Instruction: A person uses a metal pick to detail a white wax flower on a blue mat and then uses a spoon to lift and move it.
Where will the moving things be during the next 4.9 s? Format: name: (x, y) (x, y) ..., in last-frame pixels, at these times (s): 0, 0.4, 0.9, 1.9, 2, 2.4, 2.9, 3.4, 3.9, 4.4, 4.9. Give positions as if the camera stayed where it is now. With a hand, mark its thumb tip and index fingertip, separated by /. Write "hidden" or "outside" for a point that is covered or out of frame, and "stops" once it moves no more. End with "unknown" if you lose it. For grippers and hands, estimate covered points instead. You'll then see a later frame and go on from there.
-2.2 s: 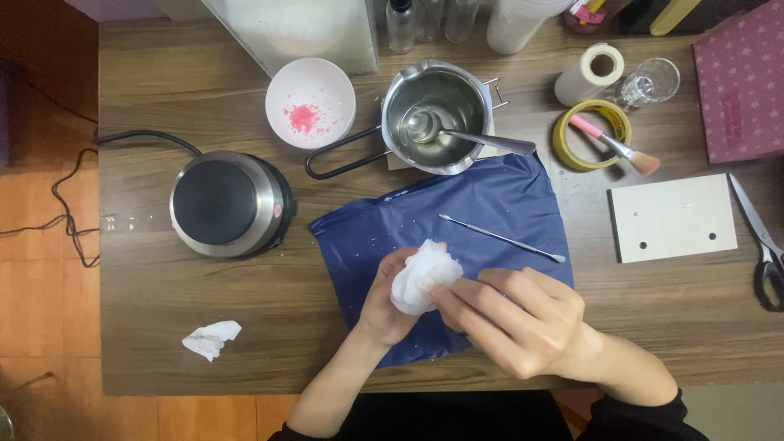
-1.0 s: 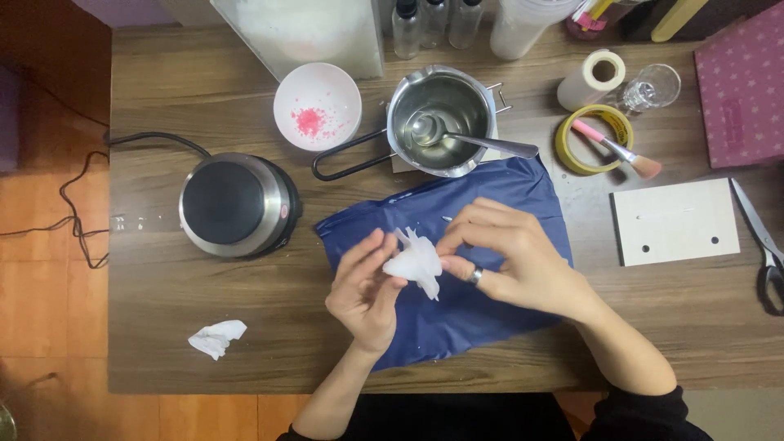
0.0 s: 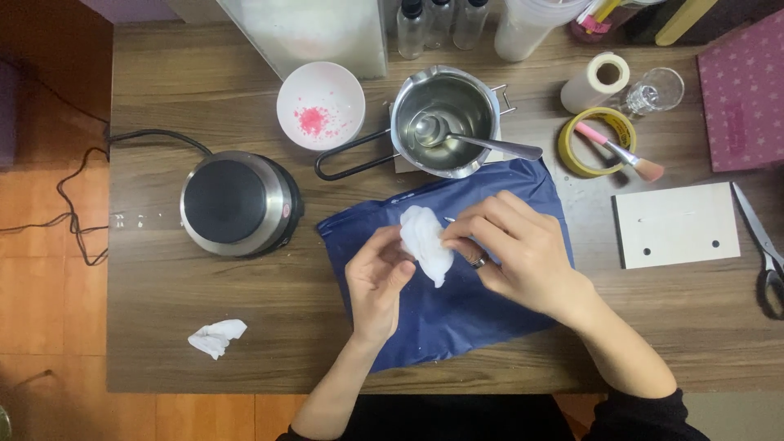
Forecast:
white wax flower: (424, 245) (428, 248) (431, 246) (425, 247) (426, 246) (426, 245) (430, 246) (431, 248) (426, 250) (425, 262) (426, 268)
left hand: (415, 257)/(409, 226) (421, 255)/(420, 242) (420, 249)/(421, 237) (416, 252)/(412, 243) (414, 249)/(413, 238) (424, 252)/(421, 241) (425, 250)/(426, 239) (430, 254)/(427, 234) (434, 267)/(422, 244) (426, 274)/(415, 254) (430, 277)/(423, 261)
right hand: (449, 231)/(449, 239) (451, 235)/(452, 243) (453, 235)/(457, 243) (447, 238)/(450, 244) (449, 237)/(452, 243) (450, 233)/(452, 242) (451, 236)/(452, 247) (452, 237)/(454, 245) (459, 248)/(461, 249) (456, 268)/(454, 267) (469, 279)/(456, 276)

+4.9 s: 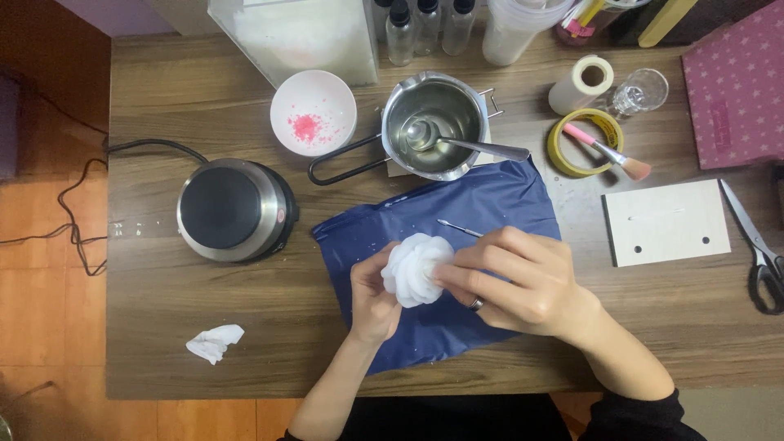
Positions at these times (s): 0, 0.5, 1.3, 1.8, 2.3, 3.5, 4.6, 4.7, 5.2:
white wax flower: (416, 269) (391, 266) (398, 281) (368, 248) (368, 207) (371, 239) (348, 208) stops
metal spoon: (464, 143) (464, 143) (464, 143) (470, 146) (468, 135) (483, 138) (491, 230) (486, 235) (485, 235)
left hand: (422, 279)/(414, 263) (404, 275)/(391, 255) (399, 300)/(395, 257) (360, 243)/(367, 248) (366, 225)/(356, 200) (371, 245)/(361, 235) (334, 215)/(340, 199) (332, 214)/(336, 203) (337, 213)/(339, 190)
right hand: (457, 279)/(444, 276) (442, 289)/(451, 287) (439, 294)/(438, 298) (525, 169)/(526, 128) (514, 136)/(510, 127) (556, 134)/(537, 131) (565, 198)/(546, 208) (555, 202)/(536, 213) (550, 208)/(532, 219)

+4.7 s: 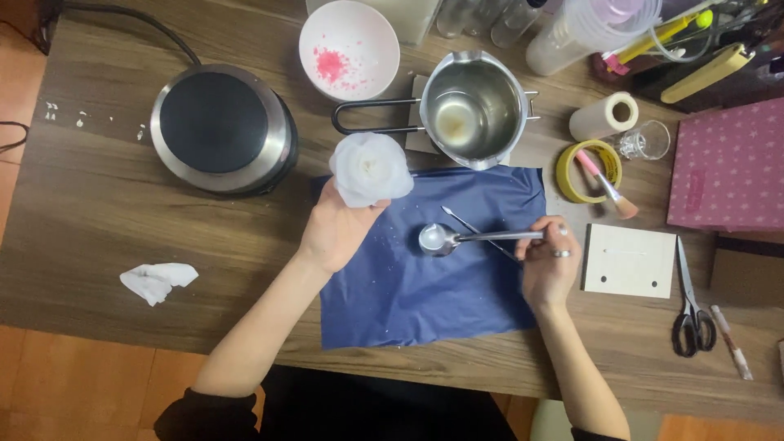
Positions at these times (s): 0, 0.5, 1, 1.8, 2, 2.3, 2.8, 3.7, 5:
metal spoon: (485, 236) (488, 237) (491, 239) (500, 243) (494, 246) (482, 244) (490, 234) (516, 238) (482, 239)
left hand: (356, 173)/(367, 161) (357, 172)/(369, 148) (356, 173)/(367, 145) (351, 173)/(367, 154) (349, 172)/(365, 156) (350, 171)/(366, 146) (349, 176)/(365, 159) stops
right hand: (558, 222)/(535, 228) (554, 227)/(531, 233) (555, 232)/(531, 235) (564, 234)/(539, 242) (558, 238)/(534, 243) (543, 239)/(521, 242) (553, 231)/(531, 233) (582, 228)/(559, 236) (545, 237)/(523, 239)

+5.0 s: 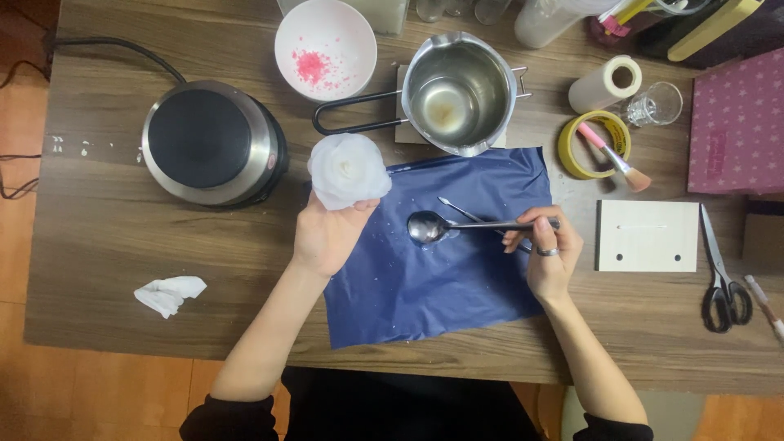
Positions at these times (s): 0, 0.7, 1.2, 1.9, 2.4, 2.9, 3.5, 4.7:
white wax flower: (348, 170) (347, 170) (349, 170) (351, 172) (355, 180) (365, 180) (394, 216) (422, 234)
metal spoon: (478, 225) (496, 224) (510, 217) (519, 196) (500, 107) (491, 112) stops
left hand: (335, 174)/(342, 159) (335, 175)/(345, 154) (332, 173)/(347, 150) (332, 171)/(344, 149) (340, 181)/(346, 155) (358, 189)/(358, 158) (394, 233)/(389, 199) (399, 224)/(415, 209)
right hand: (543, 218)/(522, 222) (562, 214)/(539, 220) (591, 208)/(567, 212) (614, 180)/(583, 184) (569, 99)/(548, 102) (560, 161)/(564, 142) (510, 204)/(513, 207) (464, 258)/(443, 248)

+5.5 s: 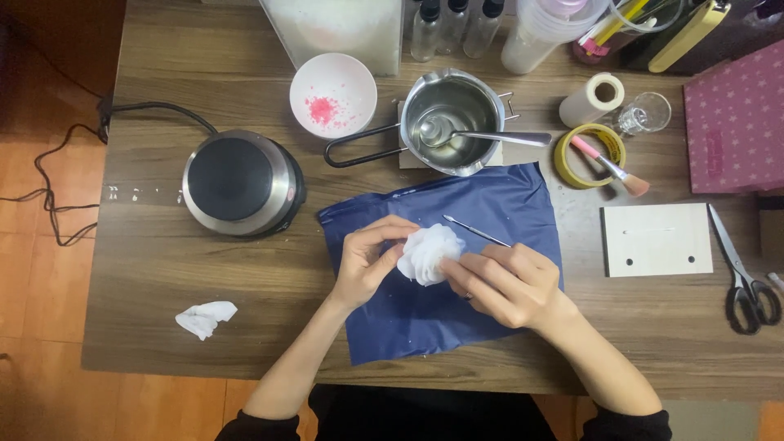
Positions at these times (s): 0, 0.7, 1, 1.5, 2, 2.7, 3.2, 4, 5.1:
white wax flower: (430, 255) (428, 264) (436, 255) (421, 272) (417, 274) (397, 262) (399, 264) (401, 269) (403, 275)
left hand: (407, 244)/(422, 232) (416, 256)/(432, 237) (413, 256)/(427, 222) (438, 279)/(439, 244) (445, 287)/(430, 270) (444, 261)/(414, 272) (448, 260)/(417, 275) (445, 270)/(413, 277) (439, 283)/(419, 277)
right hand: (469, 269)/(446, 263) (456, 274)/(448, 272) (460, 268)/(455, 265) (449, 286)/(440, 283) (447, 283)/(432, 281) (415, 299)/(414, 307) (408, 293)/(407, 305) (415, 297)/(411, 304) (449, 302)/(446, 296)

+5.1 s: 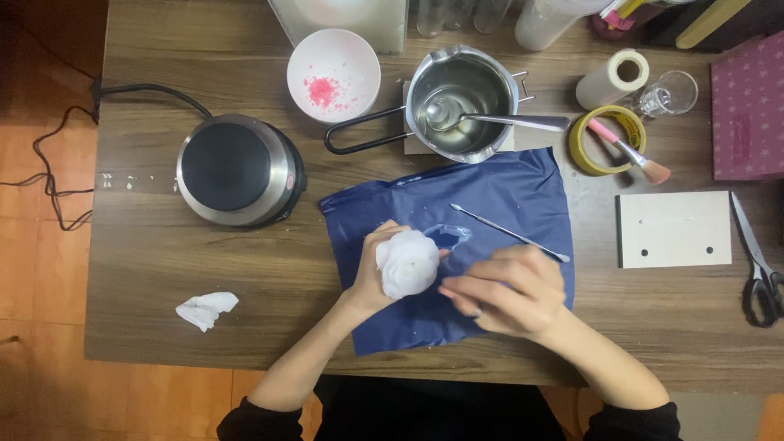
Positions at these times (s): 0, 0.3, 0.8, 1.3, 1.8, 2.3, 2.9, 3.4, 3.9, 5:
white wax flower: (407, 263) (409, 266) (391, 248) (380, 246) (382, 226) (388, 229) (400, 239) (409, 244) (415, 246) (421, 252)
left hand: (444, 273)/(423, 265) (447, 270)/(422, 270) (439, 249)/(404, 262) (422, 227)/(392, 244) (431, 212)/(395, 233) (430, 229)/(400, 242) (436, 236)/(410, 250) (439, 245)/(415, 252) (438, 250)/(412, 255) (435, 253)/(410, 262)
right hand: (455, 293)/(451, 286) (429, 283)/(421, 276) (524, 282)/(523, 269) (474, 198)/(476, 202) (551, 171)/(558, 196) (721, 102)/(725, 93) (432, 278)/(416, 270) (418, 271)/(419, 274) (438, 265)/(430, 255) (437, 255)/(433, 256)

